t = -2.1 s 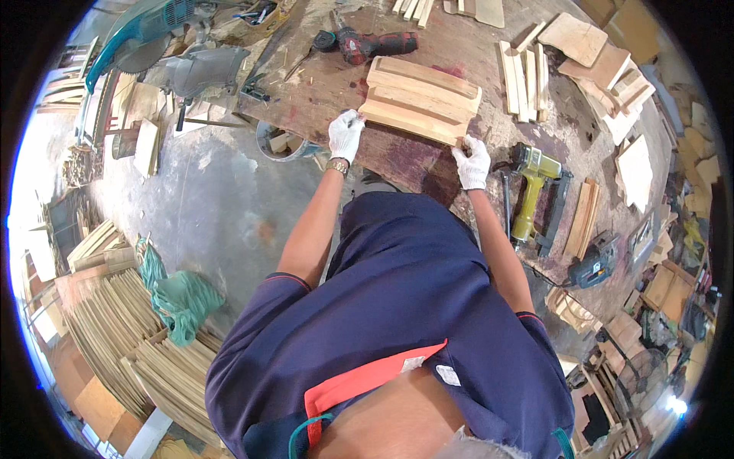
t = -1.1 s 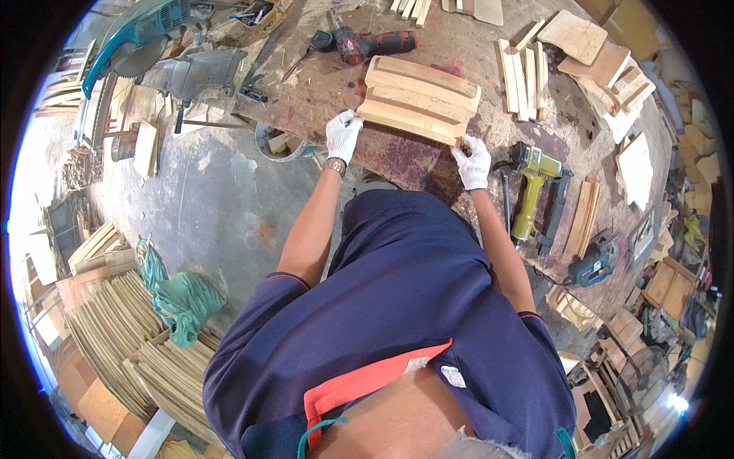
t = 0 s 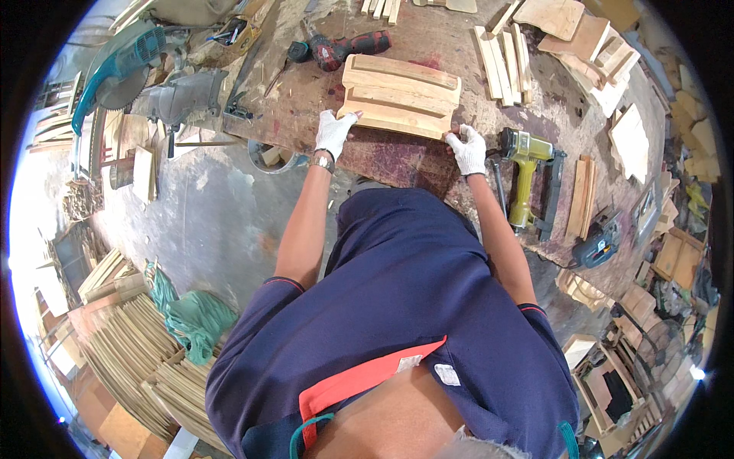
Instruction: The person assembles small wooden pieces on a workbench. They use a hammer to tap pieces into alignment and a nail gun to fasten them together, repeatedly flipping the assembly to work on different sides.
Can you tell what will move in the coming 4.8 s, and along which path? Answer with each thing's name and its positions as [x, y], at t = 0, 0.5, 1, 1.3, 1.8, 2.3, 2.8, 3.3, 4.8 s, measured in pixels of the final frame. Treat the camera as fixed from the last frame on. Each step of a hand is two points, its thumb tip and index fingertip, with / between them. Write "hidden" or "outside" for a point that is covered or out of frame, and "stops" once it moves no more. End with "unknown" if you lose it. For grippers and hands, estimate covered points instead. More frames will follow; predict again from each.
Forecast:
wooden panel with slats: [399, 96] [400, 94] [401, 92] [401, 89] [402, 87] [400, 81] [398, 78] [384, 82] [408, 103]
olive-green nail gun: [530, 177] [531, 176] [540, 180] [499, 171] [488, 165] [468, 152] [437, 142] [504, 158] [538, 189]
claw hammer: [499, 184] [499, 184] [499, 184] hidden hidden hidden hidden hidden [486, 135]
left hand: [356, 110]/[342, 114] [363, 112]/[349, 116] [369, 112]/[348, 114] [370, 112]/[347, 112] [371, 111]/[348, 112] [372, 108]/[349, 109] [366, 107]/[352, 105] [354, 95]/[338, 95] [368, 108]/[342, 100]
right hand: [447, 134]/[449, 134] [514, 159]/[530, 159] [524, 179]/[529, 178] [485, 173]/[486, 167] [477, 171]/[477, 159] [458, 160]/[458, 144] [429, 154]/[427, 137] [490, 160]/[495, 147] [484, 144]/[486, 141]

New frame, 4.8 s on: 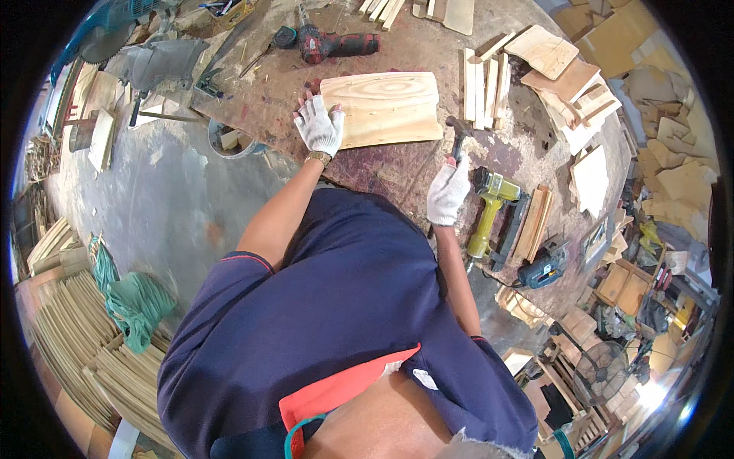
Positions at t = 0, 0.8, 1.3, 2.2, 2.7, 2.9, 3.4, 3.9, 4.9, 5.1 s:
claw hammer: [455, 155] [424, 159] [431, 148] [390, 161] [398, 146] [385, 140] [376, 160] [371, 124] [371, 135] [368, 112]
right hand: [450, 162]/[451, 160] [422, 160]/[429, 165] [423, 155]/[424, 160] [390, 163]/[399, 169] [395, 153]/[403, 160] [381, 149]/[386, 153] [374, 166]/[386, 166] [373, 131]/[382, 131] [372, 135]/[383, 138] [368, 127]/[378, 128]

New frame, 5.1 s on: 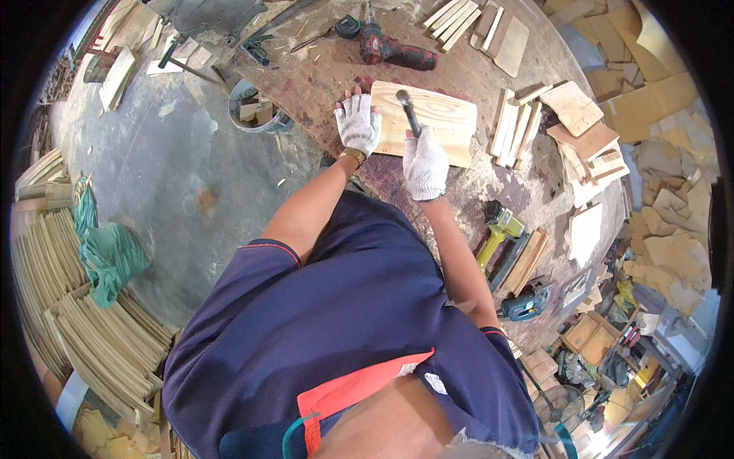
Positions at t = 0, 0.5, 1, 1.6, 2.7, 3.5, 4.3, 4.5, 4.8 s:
claw hammer: [414, 124] [415, 138] [413, 139] [440, 135] [462, 139] [463, 166] [471, 156] [490, 155] [470, 159]
left hand: [375, 112]/[367, 93] [376, 112]/[366, 94] [384, 110]/[365, 91] [386, 112]/[366, 94] [386, 111]/[366, 93] [383, 113]/[363, 95] [386, 111]/[367, 91] [419, 146]/[422, 125] [425, 170]/[436, 137]
right hand: [408, 138]/[416, 141] [411, 145]/[418, 151] [411, 143]/[420, 148] [433, 144]/[438, 151] [453, 151]/[457, 154] [463, 163]/[470, 167] [466, 161]/[472, 167] [477, 167]/[482, 164] [467, 161]/[472, 164]

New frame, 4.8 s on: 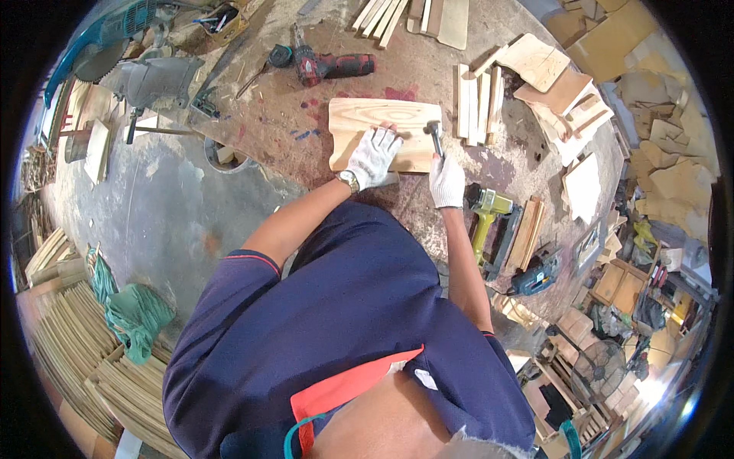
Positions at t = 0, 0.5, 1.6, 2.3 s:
claw hammer: [438, 148] [452, 113] [410, 112] [385, 117]
right hand: [435, 151]/[442, 153] [442, 125]/[449, 126] [405, 119]/[412, 121] [384, 123]/[392, 125]

